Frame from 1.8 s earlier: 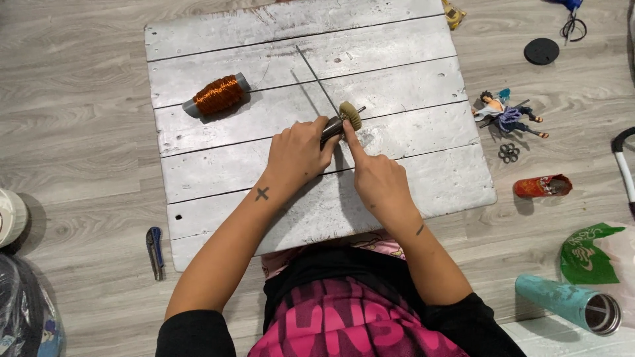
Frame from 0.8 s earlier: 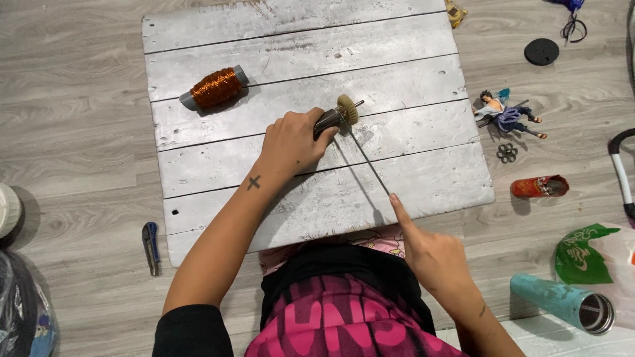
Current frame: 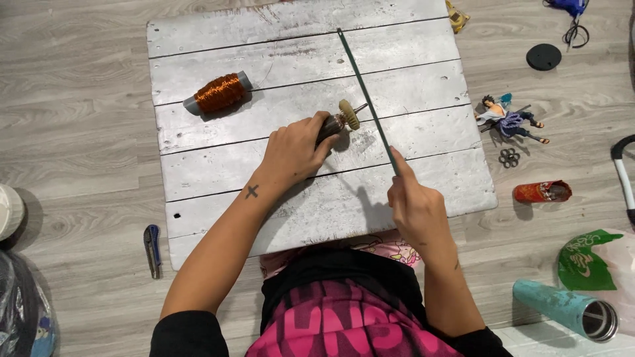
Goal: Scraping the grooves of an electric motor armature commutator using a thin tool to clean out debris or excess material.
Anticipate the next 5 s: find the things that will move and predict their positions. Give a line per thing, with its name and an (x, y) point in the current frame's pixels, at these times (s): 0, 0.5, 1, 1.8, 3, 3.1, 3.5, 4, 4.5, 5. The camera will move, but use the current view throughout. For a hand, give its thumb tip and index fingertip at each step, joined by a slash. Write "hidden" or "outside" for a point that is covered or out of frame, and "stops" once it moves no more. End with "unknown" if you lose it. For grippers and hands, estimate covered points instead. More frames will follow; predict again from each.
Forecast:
motor armature with beige fan: (330, 125) (332, 128) (331, 131) (321, 135) (318, 137) (321, 135) (323, 139) (326, 138) (338, 128) (333, 126)
green hacksaw blade: (372, 109) (336, 111) (310, 121) (292, 123) (289, 120) (300, 106) (388, 85) (383, 100) (418, 104) (412, 92)
left hand: (334, 139)/(326, 118) (356, 142)/(337, 128) (355, 141)/(335, 124) (344, 136)/(337, 137) (318, 120)/(332, 138) (322, 126)/(339, 132) (325, 132)/(342, 137) (322, 134)/(347, 132) (350, 138)/(343, 109) (345, 140)/(339, 109)
right hand: (398, 185)/(391, 152) (406, 150)/(383, 132) (373, 129)/(369, 130) (354, 137)/(351, 135) (347, 134)/(346, 132) (348, 140)/(348, 140) (393, 133)/(376, 145) (388, 154)/(370, 165) (401, 147)/(392, 166) (351, 159)/(379, 163)

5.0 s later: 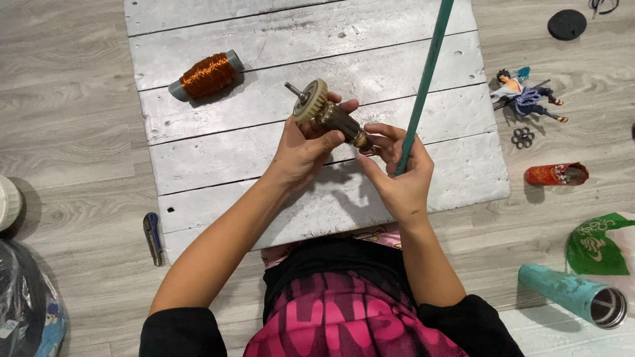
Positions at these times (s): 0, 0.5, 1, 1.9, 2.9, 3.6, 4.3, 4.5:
motor armature with beige fan: (334, 118) (348, 135) (330, 134) (330, 121) stops
green hacksaw blade: (427, 77) (484, 82) (393, 67) (355, 105) (355, 104) (345, 103) (344, 94) (340, 82)
left hand: (348, 135)/(342, 97) (355, 161)/(346, 91) (330, 152)/(334, 121) (330, 136)/(328, 106) (337, 134)/(331, 110) (337, 129)/(331, 109) stops
right hand: (355, 155)/(387, 159) (378, 150)/(413, 165) (361, 139)/(389, 142) (371, 174)/(368, 128) (369, 172)/(365, 125) (359, 175)/(353, 129) (355, 167)/(354, 117) (352, 157)/(350, 108)

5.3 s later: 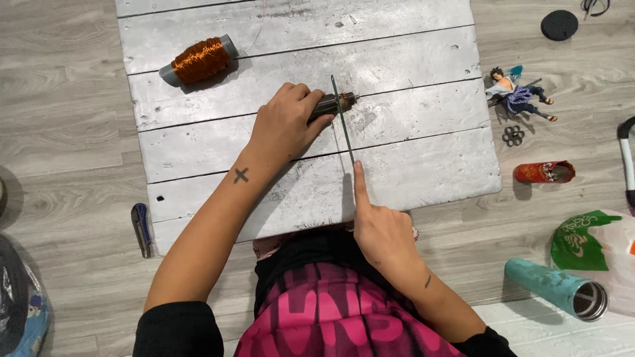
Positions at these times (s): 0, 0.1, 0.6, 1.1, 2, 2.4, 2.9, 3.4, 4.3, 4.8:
green hacksaw blade: (346, 134) (347, 132) (328, 65) (346, 128) (346, 128) (328, 69) (344, 123) (328, 74) (333, 87) (333, 93)
right hand: (368, 217)/(359, 163) (372, 212)/(362, 160) (347, 144)/(338, 90) (372, 208)/(361, 157) (373, 207)/(360, 154) (353, 151)/(341, 97) (371, 206)/(360, 153) (356, 152)/(341, 102) (362, 168)/(349, 116) (360, 170)/(349, 121)

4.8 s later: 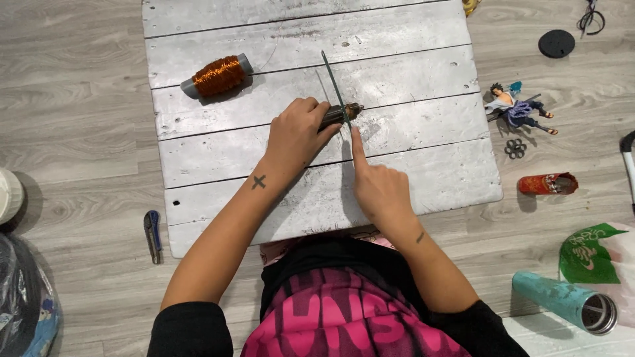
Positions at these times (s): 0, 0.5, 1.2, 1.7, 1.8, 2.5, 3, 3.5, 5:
green hacksaw blade: (341, 103) (353, 134) (351, 134) (344, 108) (351, 132) (353, 132) (353, 130) (347, 117) (344, 106)
right hand: (366, 174)/(356, 129) (378, 210)/(366, 160) (377, 210)/(365, 162) (367, 186)/(358, 137) (376, 204)/(367, 158) (378, 206)/(368, 155) (379, 204)/(367, 156) (370, 193)/(359, 144) (365, 180)/(357, 134)

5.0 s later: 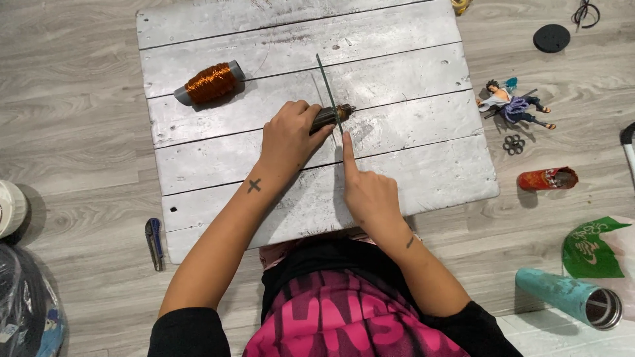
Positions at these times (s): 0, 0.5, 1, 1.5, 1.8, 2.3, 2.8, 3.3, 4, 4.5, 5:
green hacksaw blade: (334, 108) (327, 91) (339, 122) (343, 127) (330, 92) (329, 88) (347, 144) (327, 89) (331, 101) (340, 122) (398, 144)
right hand: (358, 180)/(348, 135) (353, 165)/(343, 118) (367, 195)/(354, 148) (371, 198)/(359, 153) (355, 168)/(344, 121) (352, 160)/(341, 116) (375, 218)/(362, 170) (351, 159)/(340, 114) (361, 173)/(348, 126) (369, 193)/(356, 147) (416, 202)/(411, 161)

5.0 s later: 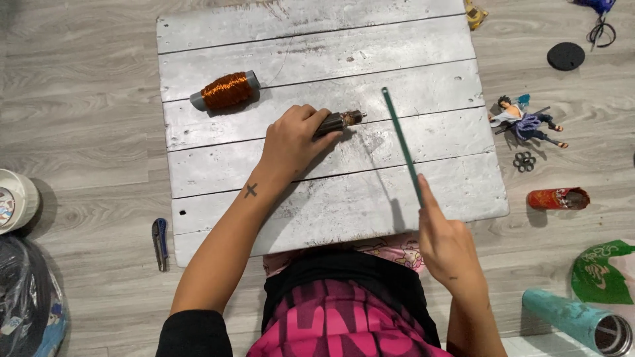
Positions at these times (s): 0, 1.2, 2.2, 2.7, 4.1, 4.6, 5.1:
green hacksaw blade: (408, 159) (354, 122) (353, 133) (348, 125) (347, 130) (338, 97) (351, 142)
right hand: (424, 217)/(421, 176) (372, 200)/(366, 150) (372, 206)/(366, 158) (373, 198)/(359, 152) (372, 205)/(358, 157) (360, 174)/(349, 124) (379, 217)/(366, 168)

